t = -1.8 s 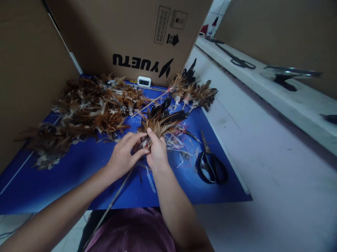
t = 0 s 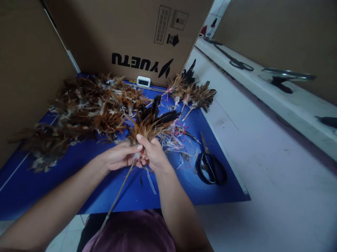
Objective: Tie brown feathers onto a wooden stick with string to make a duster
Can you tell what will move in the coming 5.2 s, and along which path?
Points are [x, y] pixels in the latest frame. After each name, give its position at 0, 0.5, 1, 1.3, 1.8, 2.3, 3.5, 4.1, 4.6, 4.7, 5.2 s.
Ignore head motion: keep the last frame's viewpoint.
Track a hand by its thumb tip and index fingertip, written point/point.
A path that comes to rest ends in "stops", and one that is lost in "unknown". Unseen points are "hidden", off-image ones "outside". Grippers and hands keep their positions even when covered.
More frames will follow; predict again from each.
brown feather duster on wooden stick: [144, 133] [141, 135] [134, 133] [131, 131] [132, 131] [135, 135] [147, 136] [138, 137] [131, 136] stops
left hand: [144, 148]/[144, 156] [145, 151]/[139, 155] [135, 143]/[130, 148] [134, 141]/[126, 146] [135, 144]/[133, 149] [138, 148]/[130, 152] [140, 138]/[145, 154] [142, 151]/[135, 155] [140, 147]/[136, 151] [140, 148]/[137, 152] [138, 149]/[134, 153]
right hand: [137, 135]/[138, 149] [136, 136]/[136, 148] [137, 149]/[136, 146] [146, 140]/[145, 141] [134, 139]/[135, 141] [130, 146]/[134, 137] [142, 133]/[140, 132] [137, 136]/[136, 135] [122, 162]/[133, 140] [123, 159]/[132, 139] [127, 154]/[136, 137]

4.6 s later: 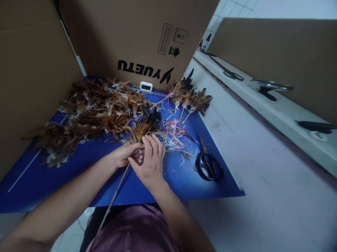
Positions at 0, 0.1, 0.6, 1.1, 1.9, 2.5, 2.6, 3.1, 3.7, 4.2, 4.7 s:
brown feather duster on wooden stick: [140, 134] [140, 135] [139, 135] [141, 134] [131, 124] [117, 117] [112, 113] [100, 110] [103, 114] [107, 116] [110, 118]
small brown feather: hidden hidden hidden hidden hidden hidden hidden [130, 121] [140, 124] [155, 124] [146, 126]
left hand: [147, 145]/[143, 149] [147, 145]/[144, 149] [145, 147]/[142, 150] [146, 149]/[145, 147] [136, 134]/[135, 137] [124, 127]/[123, 128] [118, 124]/[118, 124] [107, 122]/[107, 122] [112, 123]/[109, 126] [115, 125]/[111, 128] [117, 126]/[117, 128]
right hand: [132, 157]/[143, 137] [133, 155]/[142, 136] [136, 151]/[144, 136] [140, 149]/[136, 143] [160, 150]/[156, 148] [169, 151]/[165, 149] [163, 150]/[157, 148] [131, 127]/[127, 126] [146, 123]/[146, 126] [157, 119]/[158, 124] [142, 128]/[140, 128]

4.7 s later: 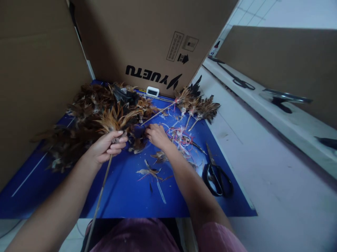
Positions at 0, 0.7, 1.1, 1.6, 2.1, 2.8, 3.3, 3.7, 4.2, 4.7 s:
brown feather duster on wooden stick: [117, 125] [123, 130] [124, 131] [126, 132] [126, 134] [139, 141] [146, 142] [151, 141] [161, 144] [162, 148]
white string strip: hidden hidden hidden hidden hidden hidden [189, 158] [199, 158] [175, 161] [177, 156]
small brown feather: [152, 134] [136, 139] [133, 139] [145, 141] [156, 142] [163, 143] stops
left hand: [124, 133]/[123, 136] [128, 137]/[137, 137] [129, 138]/[139, 140] [134, 141]/[134, 145] [136, 144]/[127, 148] [146, 151]/[137, 155] [153, 153]/[144, 156] [159, 152]/[151, 155] [168, 156]/[169, 159] [168, 160]/[161, 161]
right hand: [148, 135]/[146, 135] [146, 134]/[139, 136] [139, 139]/[135, 142] [138, 138]/[136, 140] [162, 150]/[159, 149] [181, 177]/[177, 177] [193, 161]/[189, 162] [215, 160]/[212, 160] [199, 156]/[197, 158] [199, 149]/[194, 149]

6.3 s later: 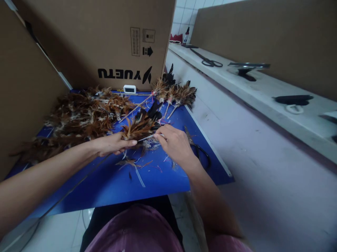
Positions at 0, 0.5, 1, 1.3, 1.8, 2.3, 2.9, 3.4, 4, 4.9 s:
brown feather duster on wooden stick: [134, 132] [139, 139] [136, 140] [140, 143] [147, 158] [145, 154] [143, 150] [138, 144] [144, 159] [140, 153]
white string strip: [146, 138] [136, 151] [142, 149] [135, 159] [144, 146] [144, 153] [133, 166] [135, 164] [138, 156] [130, 160]
left hand: [136, 143]/[130, 143] [134, 149]/[133, 147] [133, 151]/[131, 146] [135, 150]/[134, 146] [136, 157]/[137, 160] unknown
right hand: [157, 134]/[157, 136] [144, 159]/[142, 160] [154, 152]/[153, 154] [139, 177]/[137, 180] [149, 140]/[149, 142] [147, 145]/[149, 145] [139, 180]/[140, 184] [149, 180]/[142, 179] [141, 156]/[139, 161] [140, 156]/[143, 161]

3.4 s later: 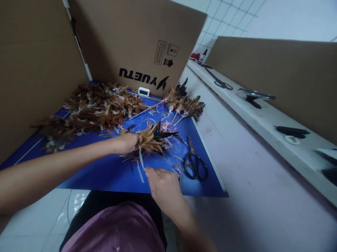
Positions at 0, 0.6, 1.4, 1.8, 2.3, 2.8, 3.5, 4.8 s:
brown feather duster on wooden stick: [146, 141] [150, 156] [152, 147] [134, 130] [125, 128] [122, 130] [114, 128] [123, 135]
white string strip: [141, 157] [147, 150] [140, 152] [128, 148] [125, 145] [139, 140] [118, 141] [120, 151]
left hand: [138, 148]/[139, 144] [139, 154]/[139, 155] [156, 161]/[153, 152] [138, 136]/[128, 143] [131, 133]/[121, 140] [126, 135]/[118, 141] [118, 132]/[112, 141] [128, 139]/[121, 149]
right hand: [152, 174]/[146, 172] [153, 149]/[149, 154] [147, 151]/[149, 157] [137, 145]/[135, 146] [131, 145]/[132, 146] [150, 131]/[148, 132] [120, 145]/[124, 144] [125, 152]/[122, 156]

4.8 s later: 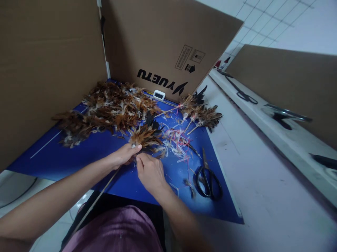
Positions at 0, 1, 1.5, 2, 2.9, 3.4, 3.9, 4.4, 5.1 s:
brown feather duster on wooden stick: [140, 140] [149, 137] [154, 138] [157, 140] [150, 145] [150, 144] [150, 141] stops
white string strip: [135, 156] [146, 148] [148, 147] [149, 148] [142, 152] [142, 151] [145, 151] [146, 149] [148, 151]
left hand: [145, 145]/[135, 153] [149, 145]/[148, 141] unknown
right hand: [140, 158]/[136, 162] [149, 150]/[144, 152] [151, 145]/[150, 154] [152, 146]/[151, 153] [146, 152]/[147, 158] [146, 151]/[148, 159] [148, 149]/[148, 155] [148, 151]/[148, 155] [155, 151]/[151, 153]

